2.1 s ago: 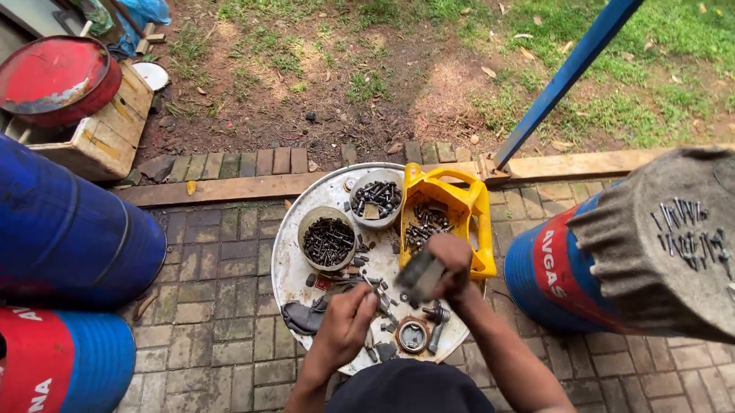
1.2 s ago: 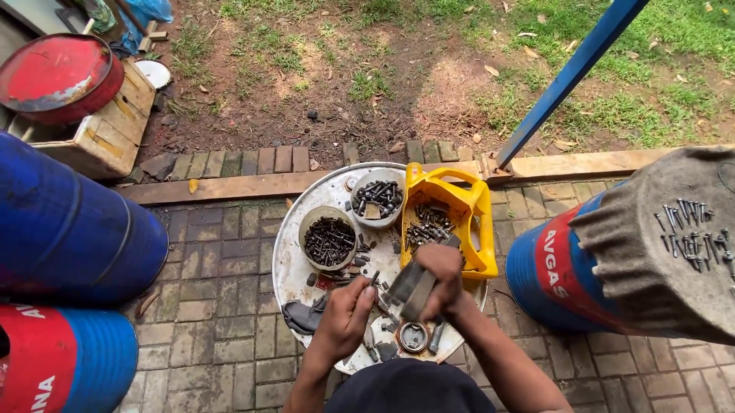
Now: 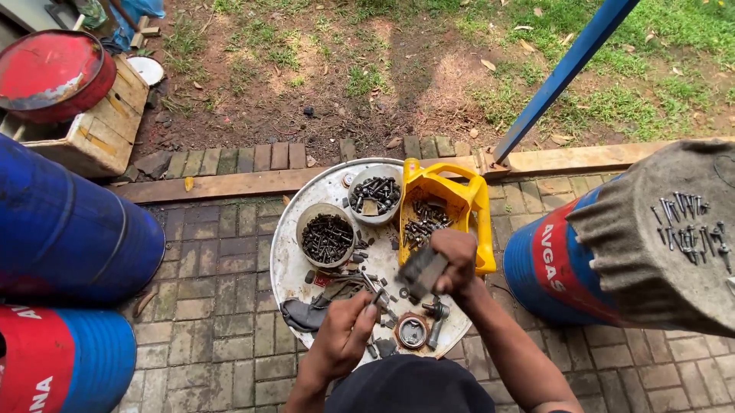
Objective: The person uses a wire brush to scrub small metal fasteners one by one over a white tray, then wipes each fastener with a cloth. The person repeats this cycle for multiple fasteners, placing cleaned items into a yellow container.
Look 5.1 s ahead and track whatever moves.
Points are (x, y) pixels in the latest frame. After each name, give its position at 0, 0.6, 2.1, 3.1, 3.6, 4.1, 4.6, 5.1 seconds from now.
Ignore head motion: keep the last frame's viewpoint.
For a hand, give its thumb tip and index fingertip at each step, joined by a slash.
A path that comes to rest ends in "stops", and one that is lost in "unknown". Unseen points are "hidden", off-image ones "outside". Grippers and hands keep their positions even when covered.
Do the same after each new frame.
wire brush: (425, 271) (402, 308) (413, 276) (407, 294) (409, 281) (412, 303) (403, 296) (410, 282)
small metal bolt: (378, 295) hidden (376, 274) (376, 288) (376, 296) (380, 282) (376, 284) (373, 287)
left hand: (374, 308)/(371, 324) (397, 302)/(394, 303) (374, 287)/(374, 296) (381, 300)/(389, 306) (374, 308)/(380, 316) (377, 295)/(380, 305) (381, 312)/(388, 311) (373, 299)/(377, 311)
right hand: (435, 289)/(437, 265) (412, 332)/(412, 292) (423, 294)/(424, 275) (422, 315)/(415, 278) (422, 300)/(421, 270) (424, 325)/(419, 290) (418, 314)/(414, 278) (421, 301)/(420, 277)

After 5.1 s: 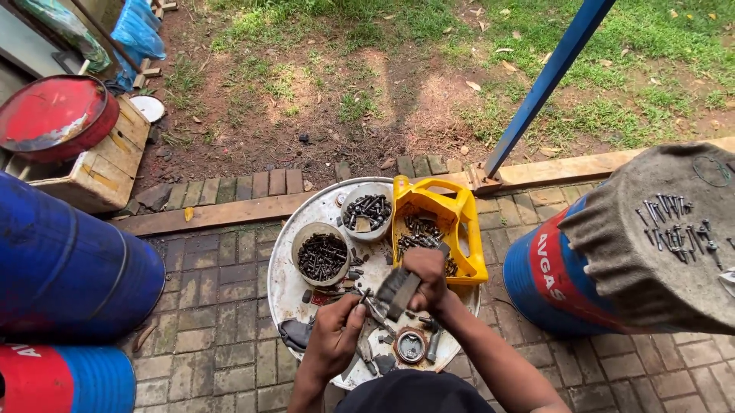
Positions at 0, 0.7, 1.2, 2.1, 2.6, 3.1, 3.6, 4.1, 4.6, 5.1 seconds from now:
wire brush: (400, 290) (398, 292) (392, 311) (397, 292) (400, 274) (386, 298) (377, 273) (381, 256) (363, 281) (374, 266)
small metal bolt: (364, 296) (366, 308) (370, 294) (369, 298) (368, 300) (363, 288) (355, 275) (347, 263) (348, 266) (349, 269)
left hand: (364, 307)/(369, 320) (365, 322)/(371, 332) (367, 307)/(371, 316) (380, 307)/(385, 317) (364, 311)/(371, 327) (357, 299)/(363, 313) (351, 289)/(352, 302) (344, 274)/(343, 292) (350, 273)/(354, 291) (348, 277)/(351, 292)
right hand: (410, 307)/(410, 285) (408, 309)/(407, 290) (401, 328)/(401, 308) (404, 307)/(404, 293) (405, 289)/(409, 273) (393, 319)/(394, 293) (381, 284)/(383, 275) (385, 263)/(388, 262) (371, 291)/(372, 277) (379, 276)/(381, 270)

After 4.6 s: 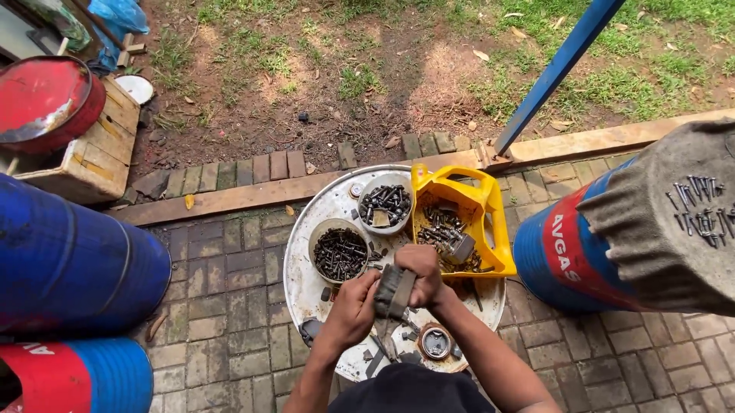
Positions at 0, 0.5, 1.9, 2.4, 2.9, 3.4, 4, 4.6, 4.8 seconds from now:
wire brush: (396, 289) (418, 280) (477, 408) (513, 354) (497, 315) (561, 364) (413, 302) (414, 287) (414, 287)
small metal bolt: (380, 274) (382, 279) hidden (417, 324) (426, 314) (443, 317) hidden hidden hidden
left hand: (383, 283)/(387, 301) (383, 288)/(385, 303) (412, 337)/(417, 346) (416, 336)/(412, 357) (422, 324)/(439, 339) (438, 328)/(456, 337) (360, 327)/(365, 324) (354, 321)/(359, 311) (357, 315)/(364, 307)
right hand: (408, 303)/(404, 282) (416, 287)/(413, 274) (435, 354)/(428, 318) (459, 315)/(449, 299) (452, 286)/(465, 301) (502, 320)/(480, 338) (412, 313)/(421, 312) (383, 313)/(385, 310) (399, 304)/(394, 298)

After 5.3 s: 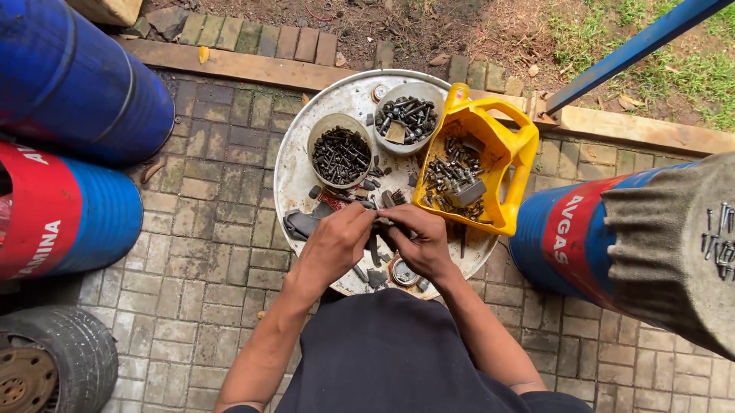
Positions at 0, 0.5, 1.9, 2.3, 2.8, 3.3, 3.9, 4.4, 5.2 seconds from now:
small metal bolt: (378, 215) (383, 219) (397, 247) (402, 252) (407, 259) (418, 259) (412, 258) (404, 246) (403, 256)
dirty gray-green cloth: (382, 232) (389, 266) (412, 273) (425, 284) (428, 287) (429, 276) (433, 269) (430, 264) (423, 233)
left hand: (366, 224)/(375, 223) (373, 230)/(386, 229) (388, 254)/(388, 256) (396, 271)/(394, 277) (404, 274)/(404, 271) (405, 268)/(404, 272) (401, 259)/(401, 268) (397, 248)/(403, 254) (394, 260)/(397, 254)
right hand: (384, 225)/(377, 215) (395, 227)/(380, 210) (396, 254)/(396, 265) (405, 266)/(411, 281) (416, 245)/(425, 274) (435, 228)/(427, 257) (421, 262)/(414, 257) (415, 247)/(410, 247) (407, 261)/(406, 253)

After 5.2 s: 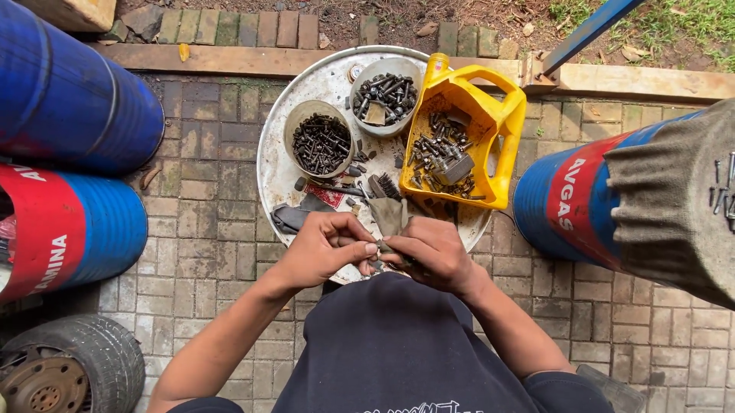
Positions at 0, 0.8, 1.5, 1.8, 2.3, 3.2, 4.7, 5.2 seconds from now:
wire brush: (386, 189) (386, 189) (391, 205) (389, 205) (415, 196) (402, 195) (416, 189) (418, 189)
small metal bolt: (380, 245) (359, 232) (345, 223) (361, 233) (369, 230) (379, 226) (364, 241) (369, 227)
dirty gray-green cloth: (389, 223) (385, 229) (341, 219) stops
left hand: (372, 250)/(375, 243) (377, 270)/(382, 273) (343, 226)/(354, 224) (356, 239)/(368, 234) (361, 234)/(377, 239) (372, 239)/(383, 259) (359, 255)/(366, 275) (364, 240)/(369, 269)
right hand: (382, 250)/(382, 242) (400, 264)/(396, 241) (397, 228)/(406, 206) (396, 224)/(407, 204) (376, 238)/(385, 198) (404, 214)/(397, 217) (440, 191)/(432, 176) (437, 194)/(430, 178)

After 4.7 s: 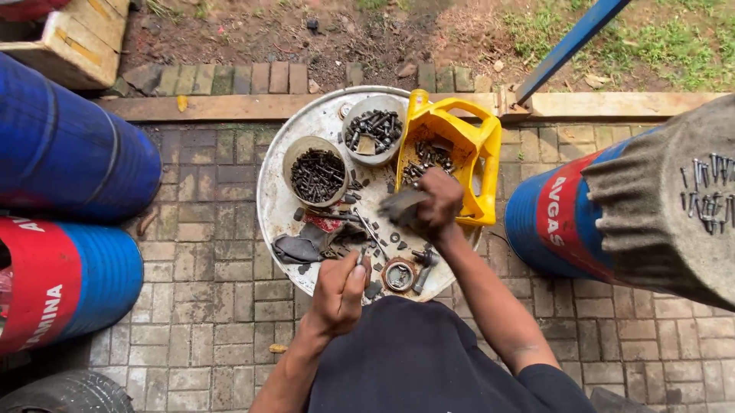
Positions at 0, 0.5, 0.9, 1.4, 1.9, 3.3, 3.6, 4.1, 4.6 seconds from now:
wire brush: (405, 204) (407, 203) (409, 202) (406, 241) (395, 267) (392, 210) (387, 236) (403, 274) (399, 221)
small metal bolt: (362, 256) (365, 243) (367, 244) (365, 232) (367, 241) (360, 259) (361, 254) (374, 247) (365, 246)
left hand: (358, 268)/(366, 289) (361, 255)/(368, 283) (368, 254)/(356, 279) (362, 247)/(364, 268) (367, 252)/(368, 272) (356, 272)/(359, 296) (364, 262)/(363, 279) (372, 248)/(368, 283) (367, 263)/(362, 277)
right hand: (428, 207)/(420, 196) (425, 209)/(418, 197) (426, 200)/(424, 198) (421, 234)/(414, 225) (418, 260)/(398, 244) (415, 204)/(407, 208) (408, 230)/(392, 219) (418, 249)/(402, 249) (427, 217)/(410, 206)

